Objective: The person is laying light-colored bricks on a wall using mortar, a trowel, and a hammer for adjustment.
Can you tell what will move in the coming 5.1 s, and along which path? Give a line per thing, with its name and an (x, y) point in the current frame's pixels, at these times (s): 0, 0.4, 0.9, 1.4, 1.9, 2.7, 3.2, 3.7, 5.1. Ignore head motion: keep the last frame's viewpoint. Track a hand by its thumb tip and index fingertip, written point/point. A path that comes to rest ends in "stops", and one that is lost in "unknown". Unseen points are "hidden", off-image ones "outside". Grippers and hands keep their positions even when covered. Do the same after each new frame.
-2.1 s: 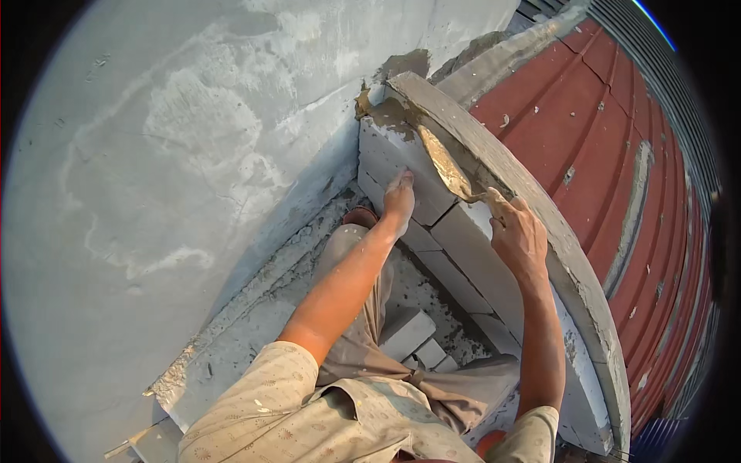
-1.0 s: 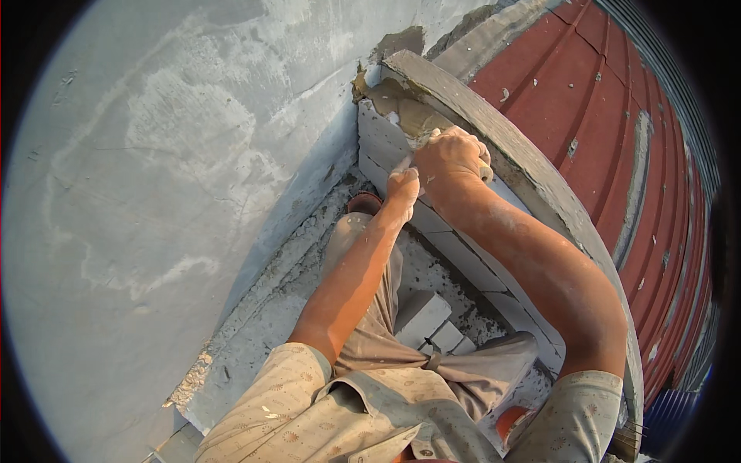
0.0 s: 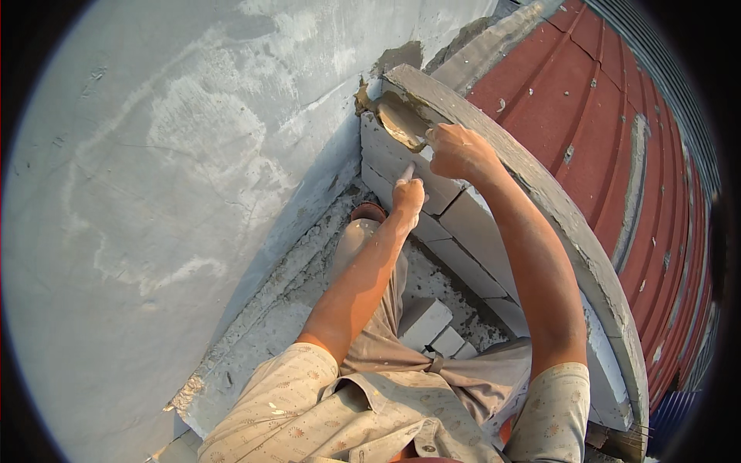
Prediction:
pointed trowel with wooden handle: (409, 128) (461, 148) (458, 169) (460, 174) (448, 186) (479, 205) (477, 171) (495, 168) (521, 203)
left hand: (420, 180)/(412, 164) (414, 183)/(411, 165) (416, 186)/(410, 164) (399, 161)/(403, 158) (383, 154)/(395, 156) (390, 157)/(395, 157) (392, 158)/(394, 157) (393, 156)/(395, 157) (402, 158)/(400, 159)
right hand: (453, 158)/(446, 148) (507, 199)/(500, 171) (490, 213)/(483, 192) (476, 240)/(473, 208) (444, 223)/(442, 219) (513, 261)/(517, 231) (515, 216)/(504, 187) (517, 207)/(519, 197) (545, 256)/(545, 234)

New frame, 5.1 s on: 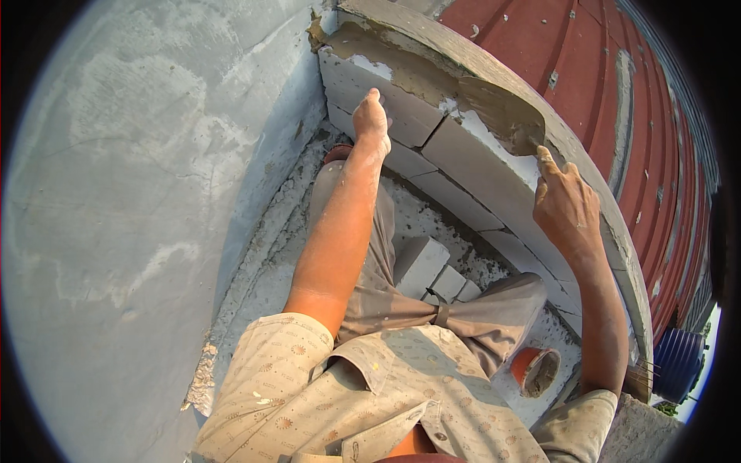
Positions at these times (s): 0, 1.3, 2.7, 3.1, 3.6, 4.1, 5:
pointed trowel with wooden handle: (519, 127) (540, 151) (526, 162) (550, 179) (374, 70) (493, 155) (505, 204)
left hand: (375, 90)/(373, 93) (381, 96)/(376, 99) (387, 101)/(380, 100) (378, 99)/(374, 100) (335, 112)/(344, 111) (349, 106)/(354, 108) (369, 105)/(369, 107)
right hand: (552, 185)/(549, 161) (562, 205)/(562, 176) (559, 201)/(554, 186) (578, 224)/(574, 201) (391, 90)/(384, 95) (518, 186)/(504, 185) (478, 216)/(472, 214)

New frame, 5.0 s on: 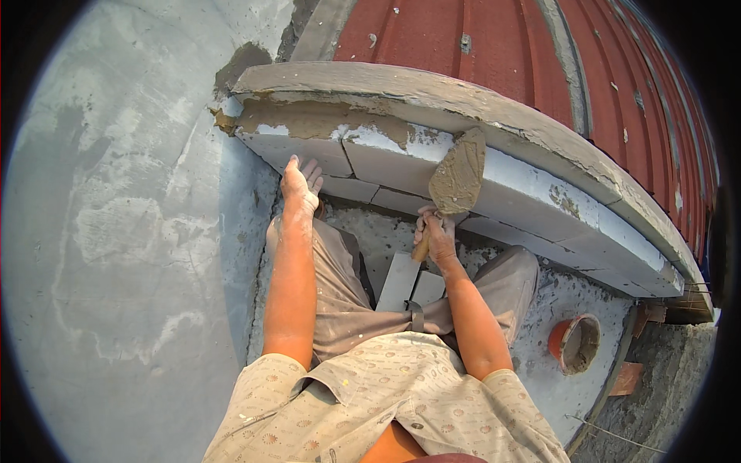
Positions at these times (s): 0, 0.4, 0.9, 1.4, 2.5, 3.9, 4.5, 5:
pointed trowel with wooden handle: (452, 191) (454, 233) (449, 201) (530, 212) (512, 145) (478, 127) (521, 148) (472, 168)
left hand: (292, 157)/(300, 157) (303, 151)/(309, 153) (300, 152)/(306, 155) (298, 155)/(304, 156) (300, 155)/(304, 155) stops
right hand: (427, 214)/(423, 214) (442, 273)/(440, 263) (444, 249)/(456, 247) (513, 262)/(525, 252) (540, 177)/(542, 162) (515, 156)/(517, 151) (549, 177)/(554, 183) (504, 216)/(513, 204)

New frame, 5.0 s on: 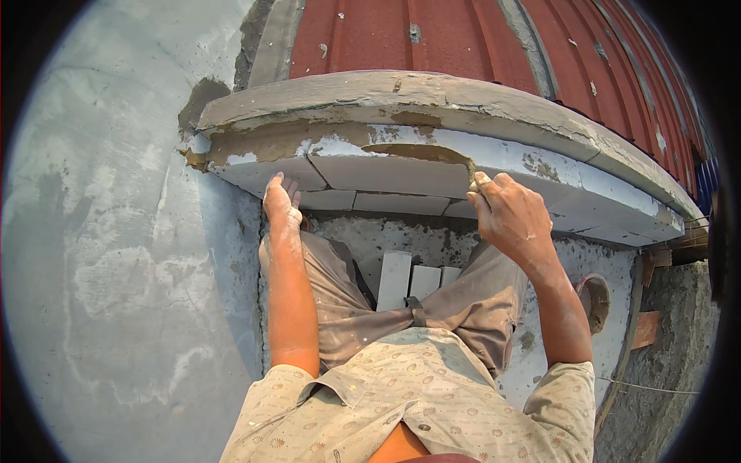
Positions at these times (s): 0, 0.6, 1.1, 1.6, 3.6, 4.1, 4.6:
pointed trowel with wooden handle: (440, 155) (467, 128) (414, 156) (565, 166) (573, 309) (541, 339) outside
right hand: (481, 197)/(489, 182) (500, 168)/(507, 169) (448, 195)/(457, 183) (590, 204)/(592, 205) (582, 298)/(575, 297) (569, 329)/(558, 340) outside

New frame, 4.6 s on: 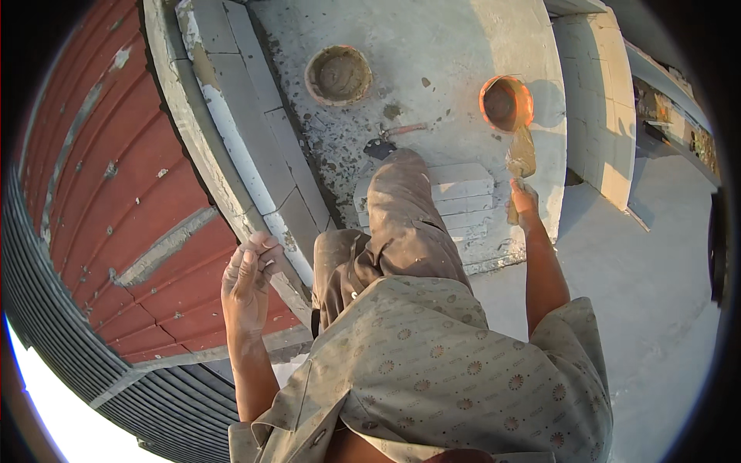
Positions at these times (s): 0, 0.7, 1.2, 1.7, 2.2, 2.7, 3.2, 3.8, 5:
pointed trowel with wooden handle: (520, 162) (409, 111) (351, 80) stops
left hand: (246, 252)/(265, 236) (256, 213)/(260, 210) (265, 208)/(272, 207) (336, 99)/(341, 102) (361, 65)/(364, 59) (326, 15)/(324, 13) (428, 16)/(425, 21) unknown
right hand: (511, 180)/(512, 189) (411, 134)/(412, 133) (411, 83)/(409, 84) (497, 80)/(495, 85) (531, 28)/(528, 29) unknown

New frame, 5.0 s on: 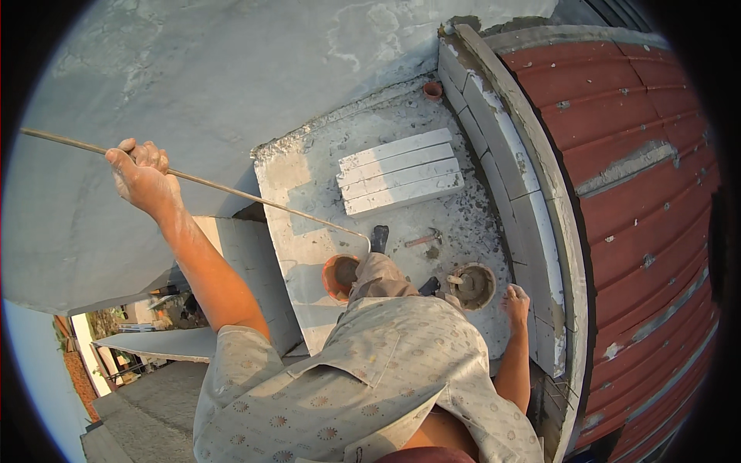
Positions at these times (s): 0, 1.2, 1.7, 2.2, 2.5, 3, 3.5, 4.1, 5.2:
long thin metal rod: (195, 178) (225, 73) (230, 68) stops
left hand: (105, 151)/(135, 143) (234, 88)/(234, 91) (371, 188)/(368, 190) (426, 290)/(422, 283) (440, 323)/(435, 316) (444, 349)/(435, 341) (415, 373)/(411, 361) (406, 386)/(396, 383) (407, 335)/(401, 324)
right hand: (509, 287)/(506, 285) (446, 311)/(444, 311) (435, 325)/(434, 323) (432, 359)/(432, 357) (418, 370)/(415, 368) (421, 402)/(415, 401) (420, 415)/(416, 413) (426, 396)/(426, 391) (431, 386)/(436, 382)

